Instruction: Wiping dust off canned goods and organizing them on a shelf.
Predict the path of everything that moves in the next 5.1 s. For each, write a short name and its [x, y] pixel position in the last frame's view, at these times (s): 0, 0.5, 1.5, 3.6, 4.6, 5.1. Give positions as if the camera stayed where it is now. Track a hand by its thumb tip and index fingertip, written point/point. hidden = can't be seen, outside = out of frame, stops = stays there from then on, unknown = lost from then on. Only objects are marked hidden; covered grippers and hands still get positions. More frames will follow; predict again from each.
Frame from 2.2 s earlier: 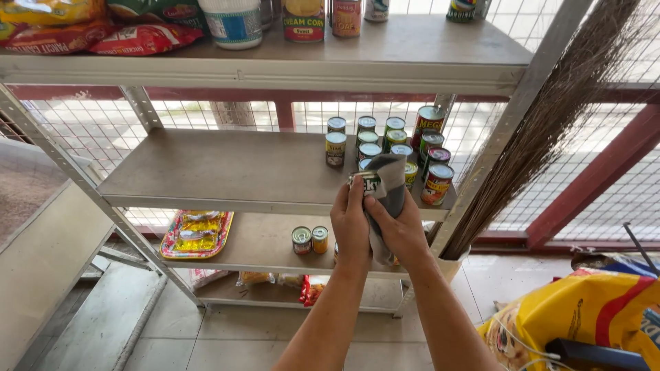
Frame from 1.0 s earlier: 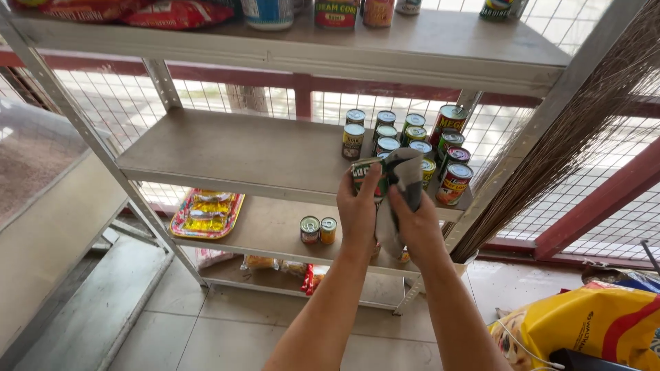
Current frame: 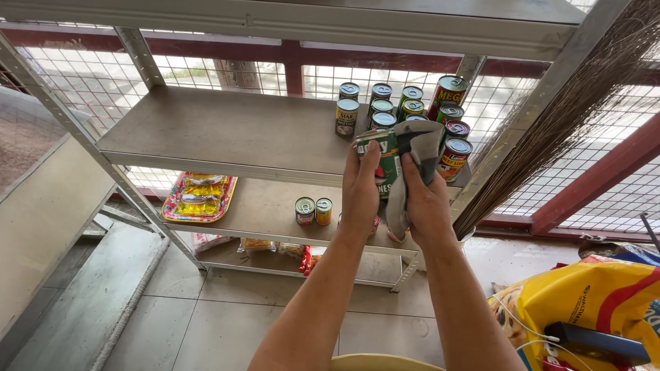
green Lucky 7 sardine can: [379, 162] [375, 159] [383, 159] [338, 156] [358, 144] [360, 155]
gray and white cloth: [410, 168] [396, 174] [402, 171] [376, 168] [387, 144] [392, 151]
left hand: [374, 144]/[378, 138] [381, 142]/[385, 134] [372, 141]/[383, 139] [342, 130]/[341, 147] [362, 140]/[346, 125] [351, 141]/[352, 140]
right hand: [406, 152]/[400, 174] [393, 161]/[409, 136] [398, 153]/[395, 167] [511, 206]/[516, 133] [382, 140]/[393, 144] [376, 142]/[381, 161]

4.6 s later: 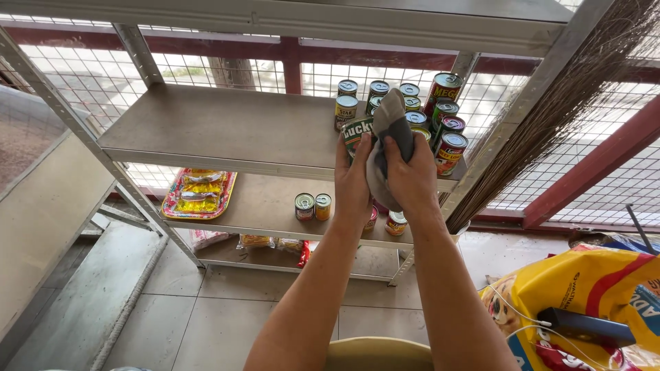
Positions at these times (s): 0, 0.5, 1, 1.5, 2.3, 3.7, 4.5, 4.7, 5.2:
green Lucky 7 sardine can: [361, 144] [363, 156] [367, 153] [360, 150] [368, 150] [364, 156] [375, 153] [382, 172] [374, 158]
gray and white cloth: [390, 144] [395, 152] [398, 151] [399, 152] [398, 151] [393, 157] [393, 160] [413, 153] [398, 155]
left hand: [366, 141]/[349, 126] [354, 141]/[355, 140] [364, 138]/[360, 130] [360, 138]/[361, 136] [374, 140]/[365, 126] [353, 142]/[363, 134] [367, 148]/[376, 141] [369, 152]/[381, 145] [355, 141]/[371, 141]
right hand: [385, 140]/[395, 144] [379, 142]/[383, 161] [393, 139]/[388, 160] [386, 146]/[386, 160] [391, 142]/[384, 156] [387, 142]/[381, 161] [373, 146]/[383, 159] [415, 132]/[397, 160] [384, 141]/[379, 164]

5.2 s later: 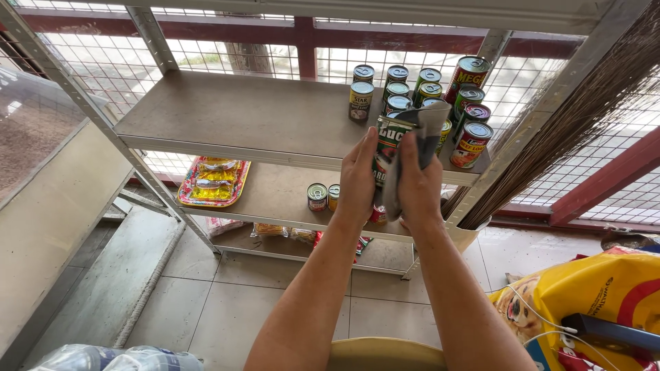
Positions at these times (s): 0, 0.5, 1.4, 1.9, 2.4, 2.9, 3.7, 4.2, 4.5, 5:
green Lucky 7 sardine can: [391, 150] [378, 152] [381, 148] [379, 146] [379, 145] [360, 144] [356, 150] [364, 144] [356, 143] [355, 146]
gray and white cloth: [418, 147] [405, 152] [403, 152] [399, 154] [399, 152] [377, 172] [382, 179] [381, 169] [382, 178] [372, 173]
left hand: [371, 132]/[388, 132] [359, 131]/[379, 134] [368, 136]/[375, 123] [365, 135]/[379, 131] [373, 130]/[388, 140] [353, 132]/[374, 137] [330, 136]/[351, 134] [360, 130]/[358, 128] [338, 125]/[348, 132] [354, 129]/[360, 127]
right hand: [402, 132]/[396, 157] [390, 139]/[392, 158] [372, 144]/[384, 156] [364, 148]/[384, 155] [369, 144]/[415, 110] [362, 175]/[366, 163] [371, 166]/[373, 160] [382, 150]/[376, 128] [378, 160]/[373, 173] [372, 149]/[364, 140]

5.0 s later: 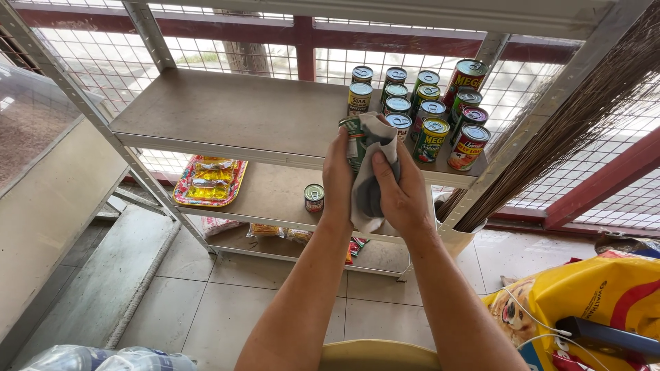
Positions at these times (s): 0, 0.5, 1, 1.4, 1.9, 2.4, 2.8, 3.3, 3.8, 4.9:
green Lucky 7 sardine can: [356, 145] [372, 145] [353, 144] [367, 142] [356, 136] [362, 133] [359, 137] [378, 141] [355, 132] [386, 143]
gray and white cloth: [373, 172] [387, 164] [370, 184] [382, 165] [373, 187] [387, 178] [378, 171] [397, 162] [388, 185] [402, 163]
left hand: [355, 128]/[361, 127] [376, 140]/[367, 131] [332, 137]/[355, 138] [368, 137]/[362, 126] [354, 132]/[354, 132] [366, 126]/[349, 121] [350, 135]/[363, 123] [375, 136]/[371, 128] [356, 129]/[348, 127] [391, 144]/[377, 129]
right hand: [374, 148]/[366, 140] [390, 144]/[387, 131] [359, 168]/[369, 160] [380, 150]/[382, 141] [370, 159]/[372, 173] [408, 141]/[399, 160] [361, 170]/[380, 141] [394, 150]/[401, 126] [383, 167]/[379, 155] [404, 144]/[404, 126]

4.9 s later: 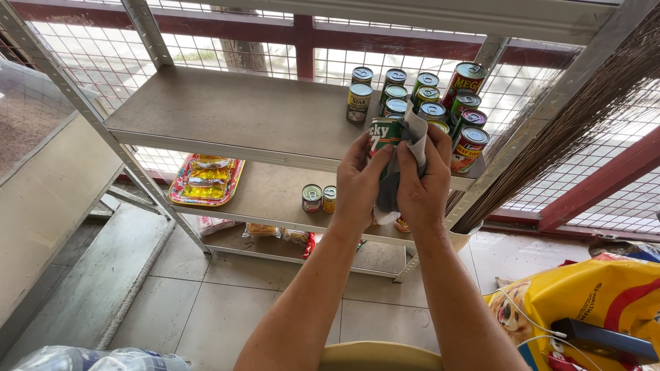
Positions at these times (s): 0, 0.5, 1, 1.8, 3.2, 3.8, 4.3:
green Lucky 7 sardine can: [384, 144] [356, 145] [354, 138] [359, 147] [365, 145] [361, 154] [358, 151]
gray and white cloth: [400, 165] [381, 180] [377, 188] [385, 193] [382, 166] [382, 172] [378, 179]
left hand: [390, 145]/[375, 130] [347, 139]/[336, 130] [347, 141]/[334, 130] [351, 133]/[348, 131] [367, 143]/[359, 129] [351, 137]/[357, 133] [350, 136]/[352, 127]
right hand: [402, 146]/[402, 128] [388, 176]/[382, 159] [378, 179]/[369, 165] [383, 171]/[377, 159] [382, 154]/[380, 135] [387, 150]/[379, 137] [383, 156]/[374, 158]

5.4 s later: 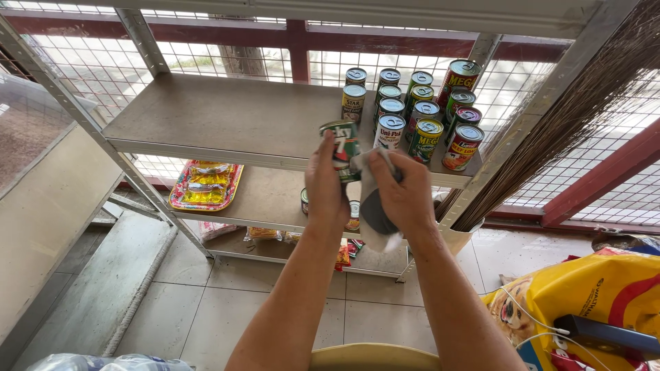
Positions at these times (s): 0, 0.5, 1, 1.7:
green Lucky 7 sardine can: [342, 151] [342, 143] [349, 123] [354, 123]
gray and white cloth: [378, 200] [379, 276] [390, 287] [382, 292]
left hand: [329, 135]/[332, 145] [354, 133]/[328, 132] [357, 129]/[341, 111] [368, 132]/[352, 115]
right hand: [371, 159]/[370, 179] [339, 255]/[348, 259] [346, 261]/[360, 261] [341, 267]/[355, 269]

